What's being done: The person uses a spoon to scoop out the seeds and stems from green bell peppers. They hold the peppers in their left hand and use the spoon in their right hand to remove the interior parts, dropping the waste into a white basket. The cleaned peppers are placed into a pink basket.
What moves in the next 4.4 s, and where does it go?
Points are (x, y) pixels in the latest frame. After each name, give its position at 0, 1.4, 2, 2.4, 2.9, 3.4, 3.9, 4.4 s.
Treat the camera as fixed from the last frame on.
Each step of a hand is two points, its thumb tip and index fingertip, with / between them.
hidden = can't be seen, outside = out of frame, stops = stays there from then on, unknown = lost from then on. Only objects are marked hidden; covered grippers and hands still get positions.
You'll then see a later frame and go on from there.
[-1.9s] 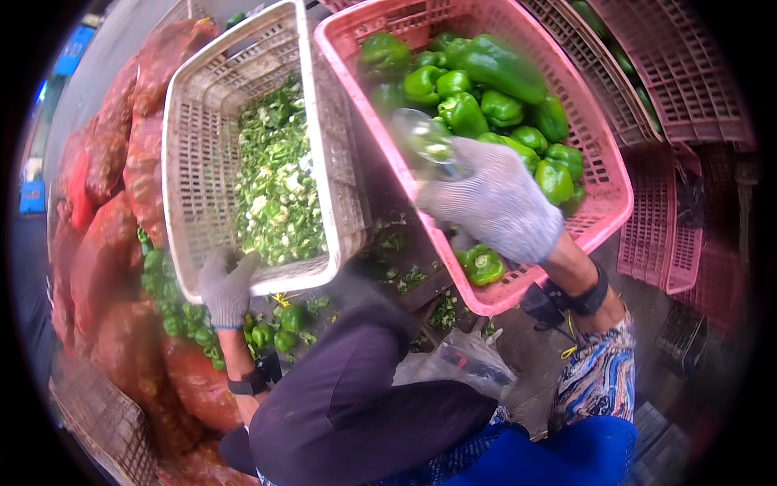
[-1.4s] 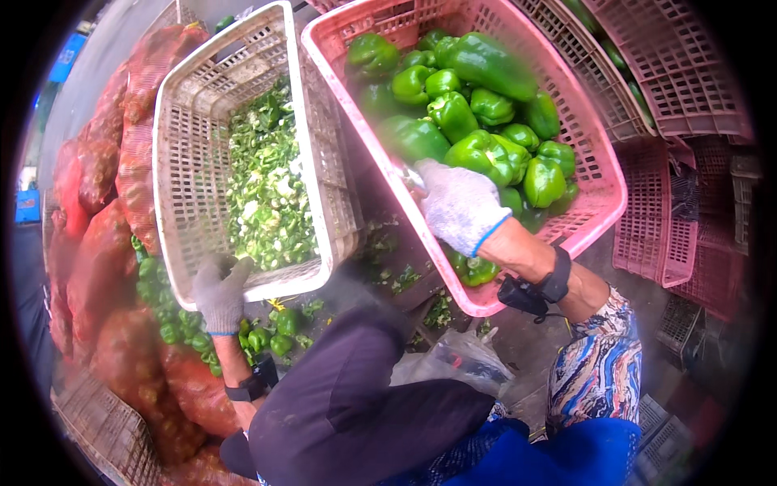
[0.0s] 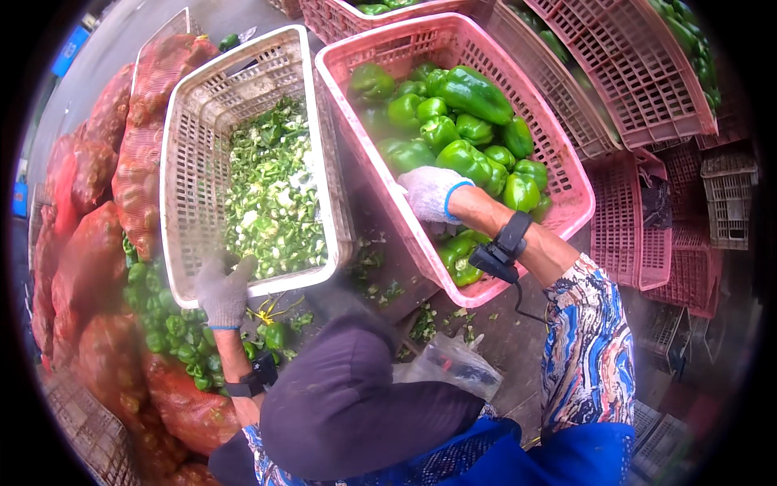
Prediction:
metal spoon: hidden hidden (298, 134) (303, 204) (326, 189) (280, 241) (246, 285) (253, 338)
white plastic basket of pepper scraps: (255, 173) (243, 188) (259, 211) (253, 213) stops
pink plastic basket of peppers: (458, 152) (433, 145) (356, 182) stops
large green bell pepper: hidden hidden hidden hidden hidden (278, 333) (260, 339) (221, 344)
left hand: (249, 260)/(236, 263) (246, 263)/(231, 272) (244, 264)/(236, 267) (201, 332)/(201, 328) (263, 334)/(268, 340) (285, 340)/(279, 339) (262, 340)/(263, 338) (202, 352)/(211, 329)
right hand: (404, 205)/(412, 206) (415, 191)/(424, 181) (272, 170)/(288, 145) (295, 228)/(298, 197) (308, 209)/(322, 175) (268, 272)/(260, 221) (259, 311)/(248, 280) (259, 346)/(261, 330)

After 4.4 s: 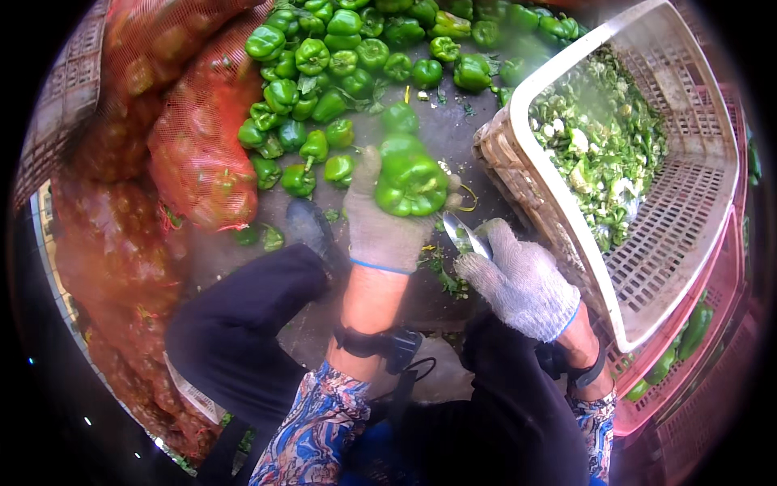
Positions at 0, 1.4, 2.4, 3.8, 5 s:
metal spoon: (469, 239) (433, 237) (453, 231) (483, 253) (499, 206)
large green bell pepper: (410, 179) (411, 203) (418, 196) (455, 211) (491, 149)
left hand: (364, 148)/(414, 143) (382, 173)/(406, 169) (385, 171)/(410, 164) (443, 185)/(452, 171) (448, 102)/(473, 83)
right hand: (473, 266)/(488, 247) (447, 257)/(447, 244) (450, 251)/(473, 241) (473, 271)/(501, 270) (491, 233)/(489, 232)

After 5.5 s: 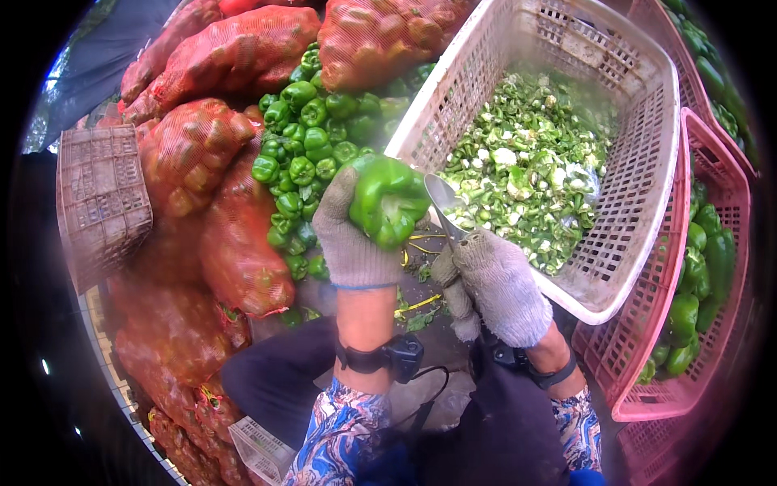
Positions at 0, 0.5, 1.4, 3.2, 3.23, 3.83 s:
metal spoon: (446, 209) (596, 185) (644, 211) (416, 262) (414, 261) (404, 282)
large green bell pepper: (388, 198) (506, 222) hidden hidden hidden hidden
green bell pepper: hidden hidden (374, 201) (325, 245) (325, 245) (335, 264)
left hand: (349, 174)/(383, 153) (461, 157)/(497, 141) (384, 213)/(375, 203) (332, 232)/(358, 214) (332, 230)/(359, 213) (364, 251)/(356, 230)
right hand: (471, 238)/(454, 272) (574, 228)/(566, 213) (652, 209)/(614, 220) (417, 288)/(442, 282) (416, 286)/(439, 282) (409, 304)/(430, 293)

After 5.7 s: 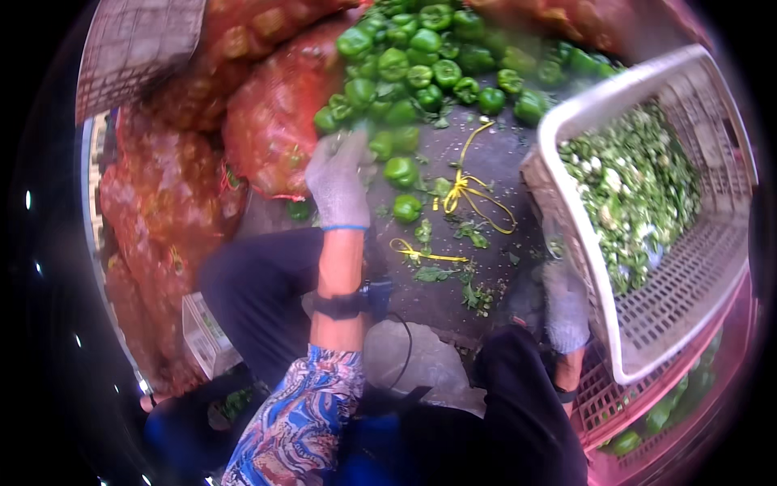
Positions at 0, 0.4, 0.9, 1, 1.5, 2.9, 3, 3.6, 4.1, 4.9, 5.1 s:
metal spoon: (555, 247) (529, 263) (505, 246) (496, 243) (504, 269) (482, 250) (482, 249) (477, 236) (486, 233) (473, 240) (447, 225)
light green bell pepper: (401, 171) (396, 177) (398, 178) (403, 179) (471, 219) (455, 217) (454, 218) (451, 212) (471, 214) (429, 202) (397, 192)
left hand: (388, 154)/(383, 148) (416, 189)/(386, 168) (417, 209)/(407, 162) (423, 229)/(417, 155) (453, 268)/(485, 182) (451, 251)/(471, 187) (452, 248)/(473, 187) (455, 255)/(465, 179) (475, 257)/(476, 178) (446, 234)/(435, 166) (427, 221)/(408, 159)
right hand: (534, 276)/(531, 280) (519, 281)/(521, 289) (501, 284)/(503, 280) (495, 288)/(496, 282) (503, 310)/(518, 303) (478, 271)/(486, 295) (479, 268)/(483, 295) (478, 255)/(476, 287) (488, 253)/(488, 272) (494, 210)/(458, 253) (462, 208)/(437, 254)

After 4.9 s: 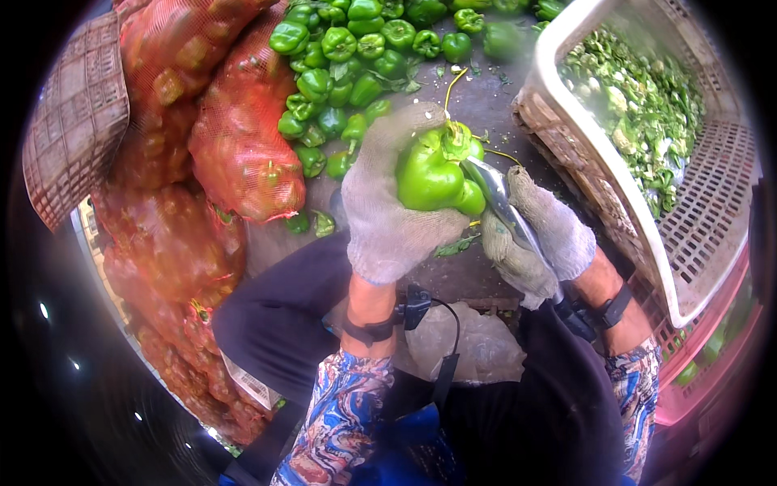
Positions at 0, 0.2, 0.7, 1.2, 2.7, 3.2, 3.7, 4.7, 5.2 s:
metal spoon: (500, 200) (463, 187) (477, 165) hidden hidden (470, 176) (477, 199) (453, 195) (464, 201)
light green bell pepper: (439, 170) (406, 167) (406, 182) (561, 165) hidden hidden hidden hidden hidden
small green bell pepper: hidden hidden hidden hidden (413, 186) (387, 148) (429, 165) (416, 174) (437, 181)
left hand: (466, 200)/(433, 118) (439, 189)/(394, 118) (445, 208)/(395, 136) (602, 245)/(557, 62) (417, 194)/(404, 174) (345, 167)/(390, 102) (396, 155)/(405, 113) (380, 151)/(416, 127) (421, 146)/(433, 135)
right hand: (517, 157)/(487, 220) (477, 162)/(460, 225) (485, 191)/(486, 223) (520, 222)/(508, 210) (551, 245)/(552, 242) (489, 208)/(505, 228) (487, 236)/(515, 229) (465, 222)/(482, 245) (470, 226)/(485, 240)

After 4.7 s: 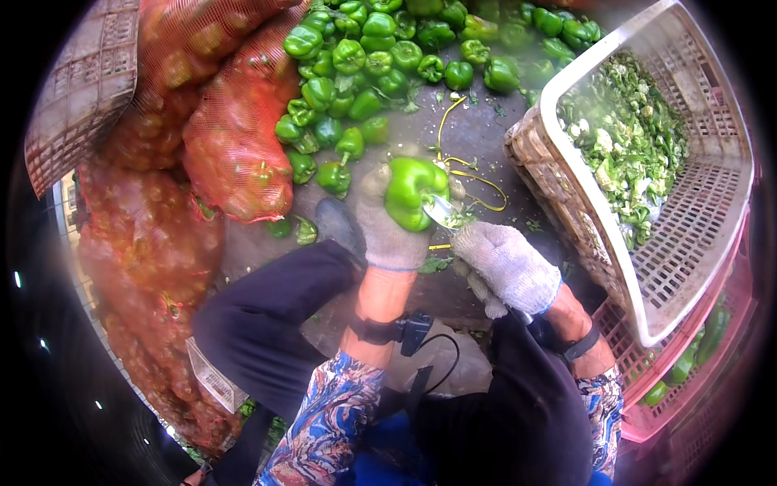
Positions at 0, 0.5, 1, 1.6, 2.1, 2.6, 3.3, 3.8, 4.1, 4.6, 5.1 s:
metal spoon: (447, 215) (455, 222) (457, 212) (575, 195) (586, 201) (583, 222) (546, 242) (510, 249) (526, 232) (539, 240) (561, 230)
small green bell pepper: (415, 192) (435, 201) (444, 181) (477, 166) (483, 156) (508, 160) (536, 201) (490, 211) (493, 206) (490, 203) hidden
left hand: (386, 167)/(420, 149) (424, 167)/(435, 158) (420, 135)/(445, 131) (428, 96)/(479, 94) (437, 89)/(490, 99) (476, 101)/(507, 110) (530, 141)/(546, 156) (510, 190)/(523, 179) (508, 209)/(508, 166) (493, 162)/(499, 141) (711, 337)/(720, 286)
right hand: (456, 241)/(468, 263) (459, 246)/(470, 259) (462, 240)/(476, 234) (583, 201)/(536, 244) (566, 253)/(558, 244) (569, 271)/(563, 268) (538, 275)/(565, 265) (506, 281)/(538, 261) (514, 280)/(533, 264) (540, 281)/(543, 263) (536, 261)/(542, 252)

